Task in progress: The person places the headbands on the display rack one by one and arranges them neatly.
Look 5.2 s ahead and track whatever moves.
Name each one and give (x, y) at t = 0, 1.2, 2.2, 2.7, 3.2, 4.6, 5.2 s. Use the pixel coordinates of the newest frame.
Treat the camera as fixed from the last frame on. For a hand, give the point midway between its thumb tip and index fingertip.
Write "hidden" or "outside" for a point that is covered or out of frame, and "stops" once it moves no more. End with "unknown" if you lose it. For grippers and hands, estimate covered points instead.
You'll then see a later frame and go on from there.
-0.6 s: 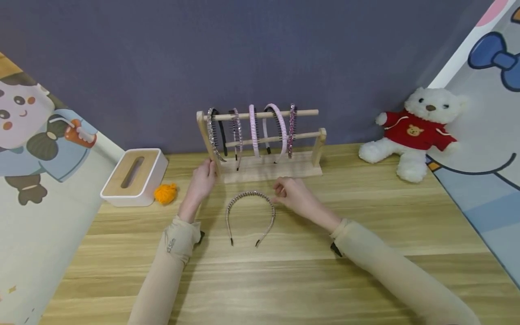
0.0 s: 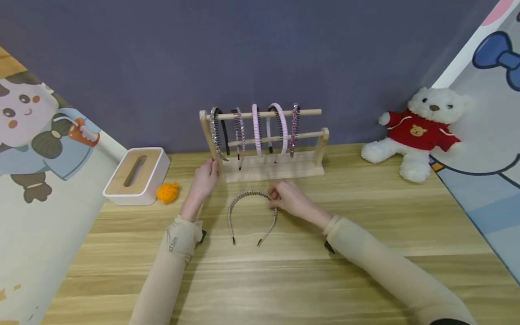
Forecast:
thin rhinestone headband: (252, 192) (260, 185) (277, 169) (291, 165) (312, 158) (344, 105) (342, 81)
right hand: (270, 201) (277, 193) (297, 180) (312, 175) (333, 169) (374, 123) (370, 100)

